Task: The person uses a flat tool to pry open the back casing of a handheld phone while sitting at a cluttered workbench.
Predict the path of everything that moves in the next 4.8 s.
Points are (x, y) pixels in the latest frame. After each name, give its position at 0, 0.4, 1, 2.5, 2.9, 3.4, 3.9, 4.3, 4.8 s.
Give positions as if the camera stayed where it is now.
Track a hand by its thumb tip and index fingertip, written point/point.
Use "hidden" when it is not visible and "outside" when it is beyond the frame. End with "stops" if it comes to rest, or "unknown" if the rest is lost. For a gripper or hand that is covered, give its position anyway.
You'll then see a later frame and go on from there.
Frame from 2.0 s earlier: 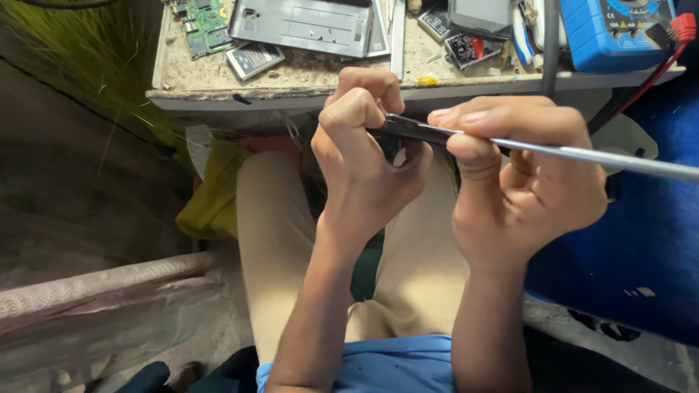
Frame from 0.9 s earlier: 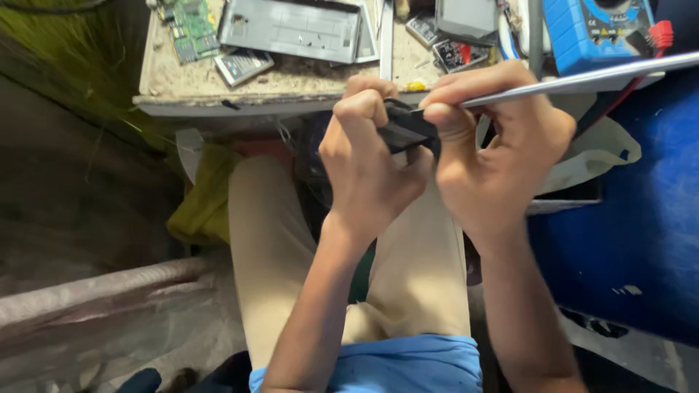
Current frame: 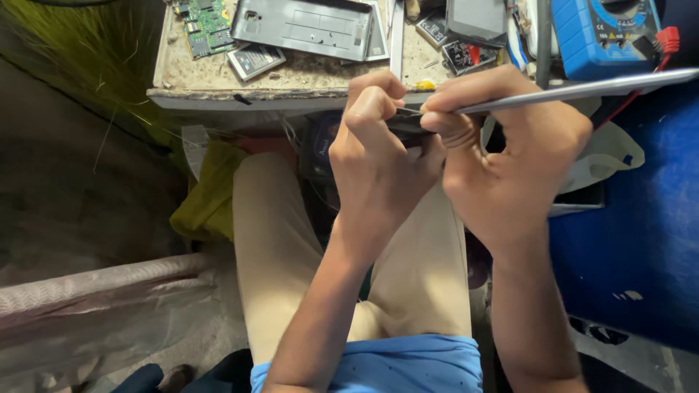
black smartphone: (406, 124) (411, 124) (415, 124) (418, 129) (421, 126) (421, 131) (421, 127) (418, 128) (416, 132)
flat metal pry tool: (552, 94) (551, 94) (571, 105) (486, 52) (494, 52) (566, 65) (595, 71) (595, 86) (588, 72)
left hand: (439, 111)/(388, 105) (442, 116)/(387, 107) (431, 120)/(386, 101) (424, 134)/(402, 105) (423, 142)/(394, 98) (426, 142)/(417, 105) (434, 141)/(412, 102) (434, 140)/(406, 101) (441, 146)/(400, 104)
right hand: (427, 94)/(443, 109) (439, 98)/(457, 98) (464, 101)/(480, 103) (447, 78)/(452, 74) (446, 85)/(454, 90) (452, 97)/(464, 104) (499, 80)/(510, 89) (496, 87)/(508, 98) (491, 86)/(504, 96)

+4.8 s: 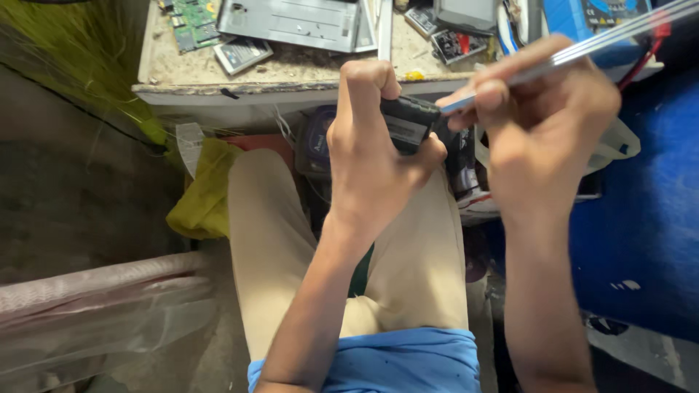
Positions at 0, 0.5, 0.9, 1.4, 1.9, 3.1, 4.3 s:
black smartphone: (402, 123) (402, 124) (403, 130) (406, 127) (423, 134) (435, 150) (435, 145)
flat metal pry tool: (568, 56) (574, 85) (568, 61) (532, 54) (526, 55) (642, 139) (566, 61)
left hand: (428, 137)/(384, 94) (428, 136)/(383, 96) (429, 142)/(390, 102) (434, 146)/(389, 93) (441, 149)/(425, 95) (471, 173)/(438, 119) (463, 169)/(448, 104)
right hand: (473, 74)/(487, 83) (476, 89)/(486, 99) (470, 78)/(477, 100) (467, 76)/(469, 95) (483, 76)/(478, 90) (554, 125)/(546, 138) (491, 95)/(493, 114)

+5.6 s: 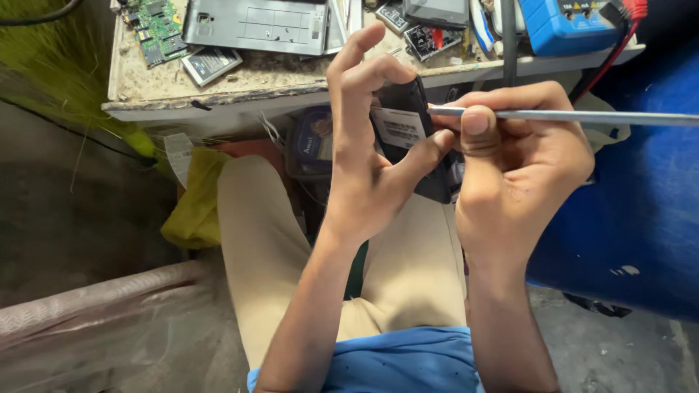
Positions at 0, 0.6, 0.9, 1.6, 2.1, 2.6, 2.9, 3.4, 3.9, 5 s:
black smartphone: (408, 140) (415, 142) (420, 145) (402, 131) (395, 138) (398, 134) (401, 137) (420, 145) stops
flat metal pry tool: (573, 116) (539, 53) (531, 51) (658, 101) (560, 129) (560, 179) (558, 162) (554, 85) (582, 140) (564, 161)
left hand: (442, 135)/(399, 80) (449, 142)/(417, 92) (449, 151)/(427, 97) (436, 126)/(391, 64) (430, 132)/(377, 79) (422, 137)/(394, 83) (427, 136)/(404, 83) (448, 149)/(425, 95) (459, 147)/(422, 87) (447, 143)/(407, 81)
right hand: (469, 100)/(473, 113) (463, 81)/(464, 94) (468, 85)/(467, 100) (605, 78)/(587, 79) (460, 103)/(484, 95) (441, 106)/(460, 121) (443, 113)/(465, 121) (459, 108)/(482, 114) (499, 115)/(494, 118) (476, 123)/(512, 120)

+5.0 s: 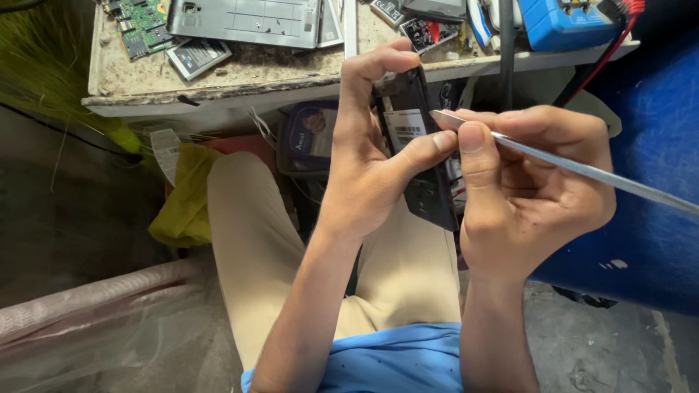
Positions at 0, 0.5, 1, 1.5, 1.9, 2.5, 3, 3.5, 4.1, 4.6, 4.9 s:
flat metal pry tool: (568, 165) (518, 230) (576, 115) (550, 99) (575, 130) (585, 170) (578, 187) (569, 195) (577, 169) (557, 123) (574, 193)
left hand: (447, 143)/(406, 79) (442, 135)/(415, 82) (444, 144)/(425, 88) (456, 157)/(435, 95) (462, 162)/(437, 95) (449, 133)/(417, 72) (427, 116)/(407, 76) (428, 115)/(400, 63) (417, 125)/(400, 93) (428, 118)/(409, 93) (427, 120)/(402, 97)
right hand: (478, 125)/(514, 121) (446, 131)/(469, 153) (483, 106)/(514, 119) (494, 109)/(512, 114) (514, 120)/(531, 135) (510, 133)/(534, 155) (491, 142)/(522, 166) (482, 145)/(513, 171) (479, 134)/(511, 154) (486, 129)/(514, 140) (490, 154)/(527, 171)

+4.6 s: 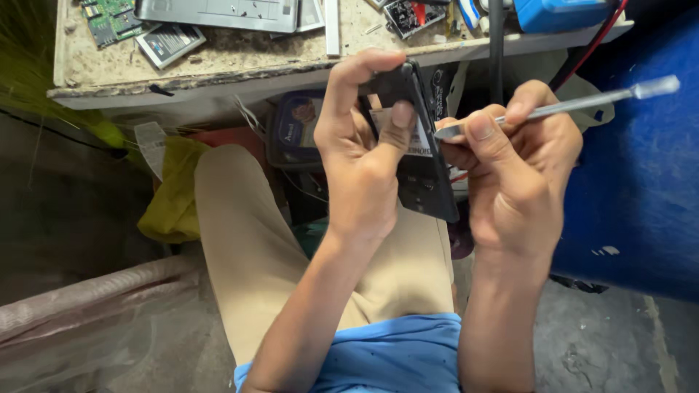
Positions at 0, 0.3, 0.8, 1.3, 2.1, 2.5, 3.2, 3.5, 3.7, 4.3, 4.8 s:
black smartphone: (413, 142) (413, 144) (407, 141) (405, 141) (407, 144) (408, 142) (405, 148) (422, 157) (424, 162) (416, 158) (409, 155)
flat metal pry tool: (552, 109) (568, 181) (551, 218) (541, 236) (554, 235) (556, 238) (572, 159) (576, 103) (579, 98) (575, 175) (560, 218)
left hand: (419, 105)/(399, 79) (417, 107)/(391, 83) (415, 108)/(389, 80) (412, 111)/(389, 92) (419, 113)/(393, 97) (419, 112)/(394, 98) (420, 118)/(402, 100) (433, 124)/(425, 103) (440, 125)/(427, 100) (420, 120)/(402, 83) (416, 119)/(399, 85)
right hand: (478, 116)/(508, 128) (482, 141)/(520, 159) (467, 151)/(509, 176) (464, 163)/(508, 184) (475, 163)/(520, 184) (476, 169)/(519, 183) (470, 133)/(513, 155) (481, 129)/(524, 141) (483, 137)/(521, 141) (495, 151)/(523, 168) (473, 154)/(504, 185)

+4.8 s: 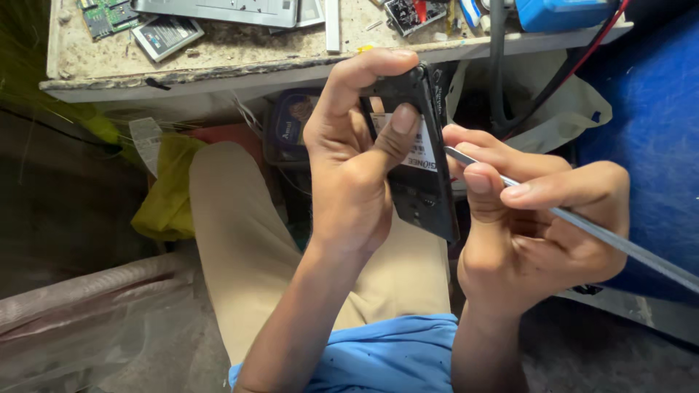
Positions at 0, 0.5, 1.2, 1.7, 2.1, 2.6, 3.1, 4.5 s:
black smartphone: (411, 151) (406, 140) (423, 158) (421, 149) (410, 146) (407, 140) (405, 137) (406, 146)
flat metal pry tool: (568, 217) (542, 245) (577, 104) (587, 172) (571, 196) (581, 176) (584, 199) (594, 145)
left hand: (418, 113)/(401, 78) (419, 105)/(402, 91) (437, 122)/(434, 100) (435, 115)/(420, 88) (425, 109)/(410, 86) (423, 104)/(412, 84) (424, 105)/(408, 83) (413, 105)/(393, 79)
right hand: (478, 150)/(509, 183) (471, 156)/(502, 180) (480, 131)/(521, 141) (493, 144)/(527, 166) (476, 140)/(514, 167) (477, 132)/(521, 156) (473, 133)/(515, 162) (499, 127)/(519, 138)

